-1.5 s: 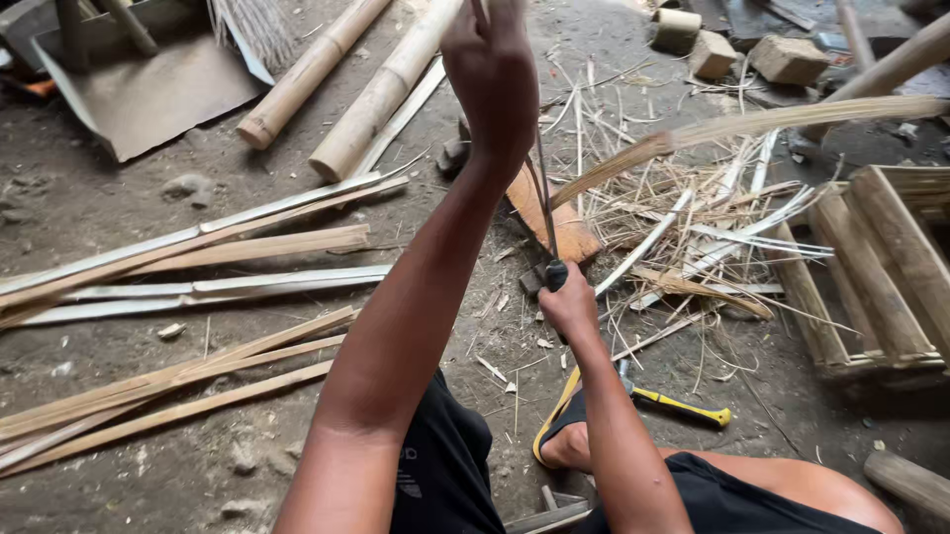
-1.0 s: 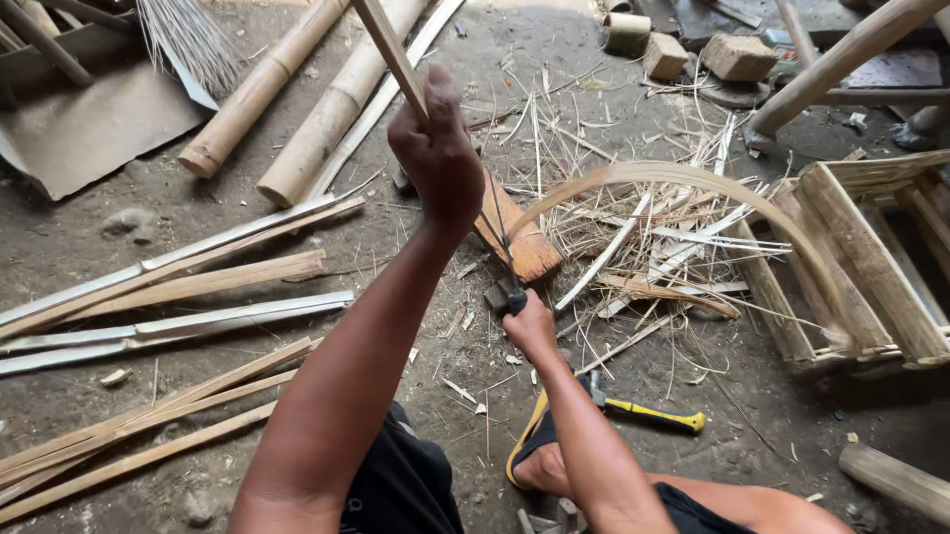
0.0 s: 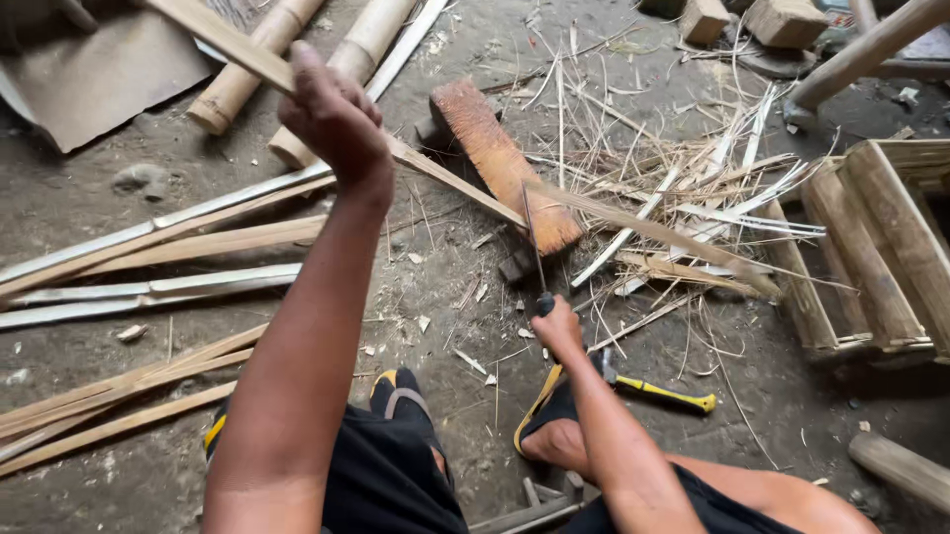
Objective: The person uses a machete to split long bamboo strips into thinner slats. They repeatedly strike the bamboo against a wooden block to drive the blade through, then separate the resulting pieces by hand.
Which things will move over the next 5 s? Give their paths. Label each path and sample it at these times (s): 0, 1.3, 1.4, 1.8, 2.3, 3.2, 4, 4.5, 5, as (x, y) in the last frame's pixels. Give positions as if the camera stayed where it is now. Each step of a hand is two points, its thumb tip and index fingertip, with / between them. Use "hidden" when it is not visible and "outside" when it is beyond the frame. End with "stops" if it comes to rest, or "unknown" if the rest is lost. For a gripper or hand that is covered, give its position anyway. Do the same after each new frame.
machete: (536, 260) (646, 180) (652, 171) (569, 224) (576, 223) (604, 233) (558, 212) (553, 231) (547, 224)
long bamboo slat: (334, 107) (385, 196) (385, 196) (385, 196) (385, 196) (385, 196) (406, 216) (458, 192) (528, 151)
thin curved bamboo peel: (653, 230) (573, 214) (541, 172) (546, 200) (547, 194) (625, 109) (522, 87) stops
left hand: (296, 58)/(341, 106) (526, 251)/(529, 251) (516, 227)/(515, 226) (513, 254)/(515, 252) (516, 255)/(516, 254) (581, 189)/(613, 150) (403, 242)/(406, 247) (384, 292)/(366, 290) (445, 237)/(445, 224)
right hand: (541, 319)/(550, 309) (602, 251)/(614, 245) (604, 254)/(619, 247) (556, 286)/(566, 282) (561, 283)/(571, 277) (581, 277)/(592, 275) (540, 264)/(550, 260) (535, 280)/(546, 280) (546, 277)/(564, 274)

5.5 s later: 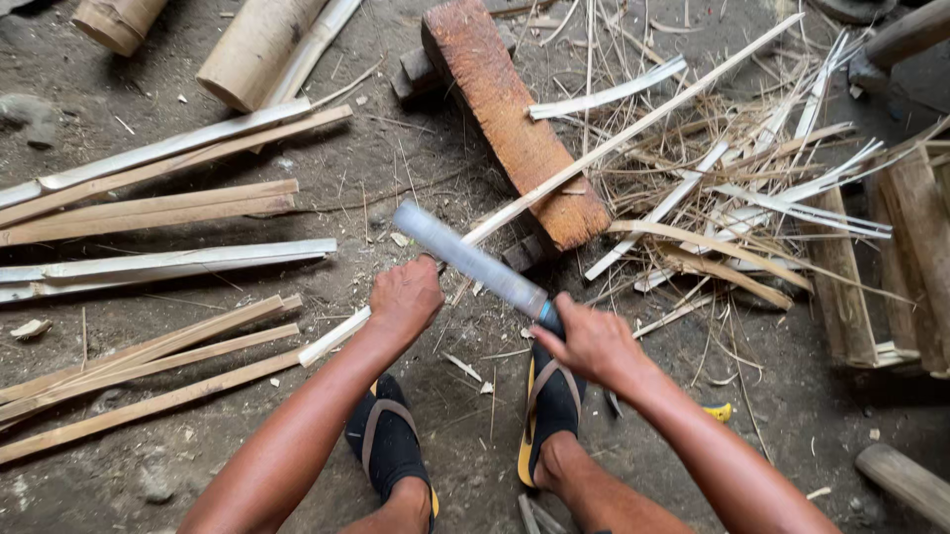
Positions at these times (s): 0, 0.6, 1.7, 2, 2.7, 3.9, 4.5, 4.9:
machete: (487, 271) (496, 248) (480, 265) (593, 176) (569, 189) (549, 221) (601, 205) (570, 211)
long bamboo slat: (552, 184) (550, 178) (510, 181) (494, 195) (526, 181) (468, 232) (524, 199) (545, 191)
left hand: (423, 277)/(421, 275) (416, 280)/(411, 282) (321, 313)/(313, 312) (293, 324)/(289, 315) (357, 297)/(339, 310) (316, 314)/(306, 315) (397, 275)/(387, 259) (419, 291)/(414, 283)
right hand: (536, 327)/(567, 311) (538, 307)/(570, 292) (546, 311)/(572, 292) (610, 230)/(634, 232) (578, 253)/(607, 256) (577, 274)/(607, 265) (615, 271)/(643, 277) (581, 281)/(607, 283)

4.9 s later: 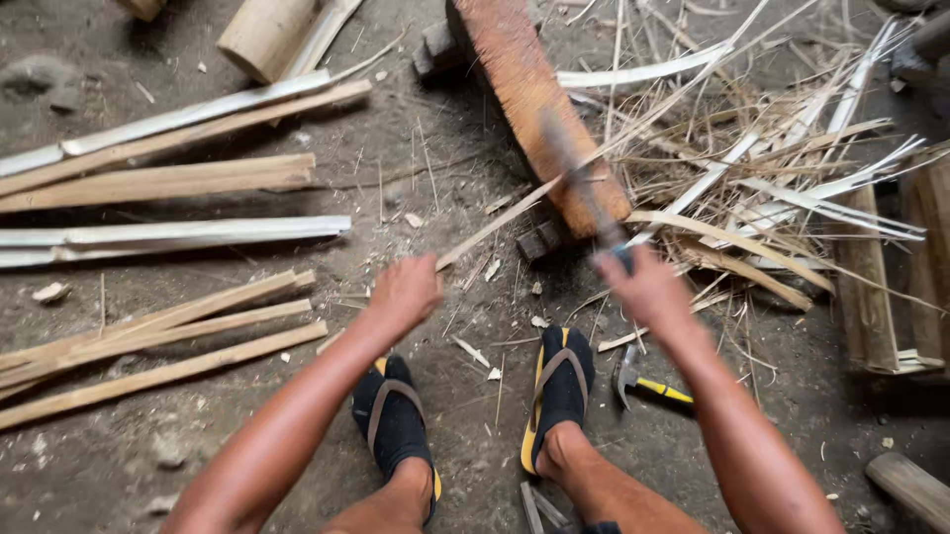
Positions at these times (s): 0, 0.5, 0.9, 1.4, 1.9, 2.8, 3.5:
machete: (588, 197) (478, 270) (490, 242) (501, 249) (549, 191) (475, 250) (552, 189)
long bamboo slat: (564, 175) (553, 179) (545, 178) (555, 179) (539, 177) (573, 161) (551, 172)
left hand: (432, 272)/(426, 263) (428, 272)/(415, 283) (426, 269)/(414, 284) (431, 273)/(418, 285) (404, 281)/(395, 285) (424, 279)/(405, 288) (394, 290)/(382, 298)
right hand: (595, 268)/(620, 271) (542, 305)/(572, 295) (529, 314)/(562, 304) (538, 297)/(566, 297) (575, 272)/(607, 267) (520, 310)/(549, 292) (572, 264)/(610, 263)

